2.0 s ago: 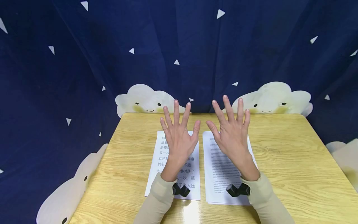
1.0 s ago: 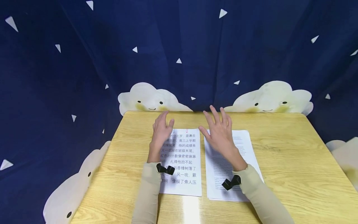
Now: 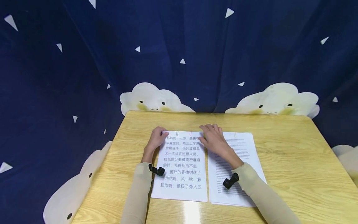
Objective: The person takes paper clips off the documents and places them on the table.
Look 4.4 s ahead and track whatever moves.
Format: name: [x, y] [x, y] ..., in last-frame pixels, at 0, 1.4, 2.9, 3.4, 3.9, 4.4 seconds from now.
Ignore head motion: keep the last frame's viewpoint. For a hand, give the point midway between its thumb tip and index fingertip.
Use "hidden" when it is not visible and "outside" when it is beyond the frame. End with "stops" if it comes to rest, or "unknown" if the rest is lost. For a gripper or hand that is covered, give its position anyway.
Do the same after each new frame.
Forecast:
white document with large Chinese text: [181, 164] [188, 157] [202, 168] stops
red paper clip: [191, 133] [195, 119] [213, 129] [214, 130] stops
green paper clip: [177, 133] [178, 121] [195, 128] [196, 129] stops
left hand: [169, 132] [169, 122] [186, 128] stops
right hand: [201, 132] [214, 117] [214, 126] [215, 128] stops

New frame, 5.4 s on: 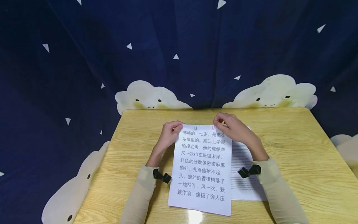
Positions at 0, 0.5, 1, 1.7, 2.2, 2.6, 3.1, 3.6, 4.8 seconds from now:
red paper clip: [213, 126] [214, 126] [214, 126] [214, 125] [217, 124] [219, 123] [221, 122] [224, 120] [232, 118]
right hand: [214, 124] [215, 124] [215, 124] [216, 123] [218, 122] [220, 121] [223, 120] [226, 119] [234, 116]

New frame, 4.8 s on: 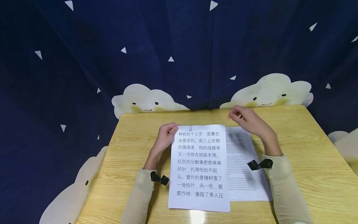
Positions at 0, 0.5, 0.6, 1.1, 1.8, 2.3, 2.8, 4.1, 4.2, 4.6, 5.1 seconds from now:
red paper clip: [229, 118] [231, 117] [231, 117] [238, 116] [246, 118] [249, 119] [251, 121] stops
right hand: [230, 117] [233, 116] [233, 115] [241, 114] [248, 115] [252, 115] [254, 116] [255, 119] stops

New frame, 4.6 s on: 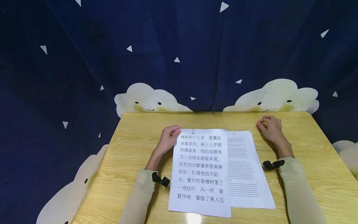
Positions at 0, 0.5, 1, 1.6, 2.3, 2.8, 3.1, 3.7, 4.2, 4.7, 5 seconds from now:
right hand: [259, 124] [261, 124] [262, 121] [260, 116] [255, 112] [247, 113] [243, 115] [236, 117] [231, 120] [225, 124] [223, 127]

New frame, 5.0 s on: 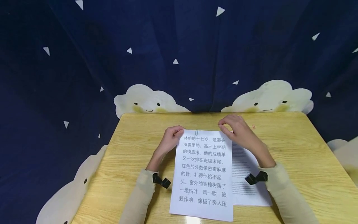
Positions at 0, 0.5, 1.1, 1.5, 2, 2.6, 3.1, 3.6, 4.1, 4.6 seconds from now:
white document with large Chinese text: [203, 173] [204, 174] [206, 176] [208, 177] [210, 179] stops
green paper clip: [196, 133] [198, 133] [201, 135] [203, 135] [205, 136] stops
left hand: [187, 132] [188, 132] [191, 134] [193, 134] [195, 136] stops
right hand: [220, 126] [216, 130] [213, 132] [212, 133] [209, 134] stops

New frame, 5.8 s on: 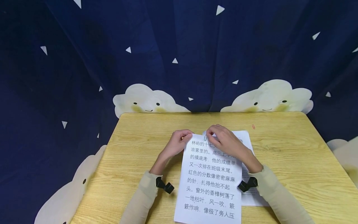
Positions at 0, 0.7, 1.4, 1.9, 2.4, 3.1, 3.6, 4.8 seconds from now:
green paper clip: [205, 138] [205, 137] [205, 136] [206, 134] [207, 132] [212, 129] [215, 127] [230, 118]
right hand: [208, 135] [209, 134] [208, 134] [210, 132] [210, 132] [216, 128] [219, 126] [234, 117]

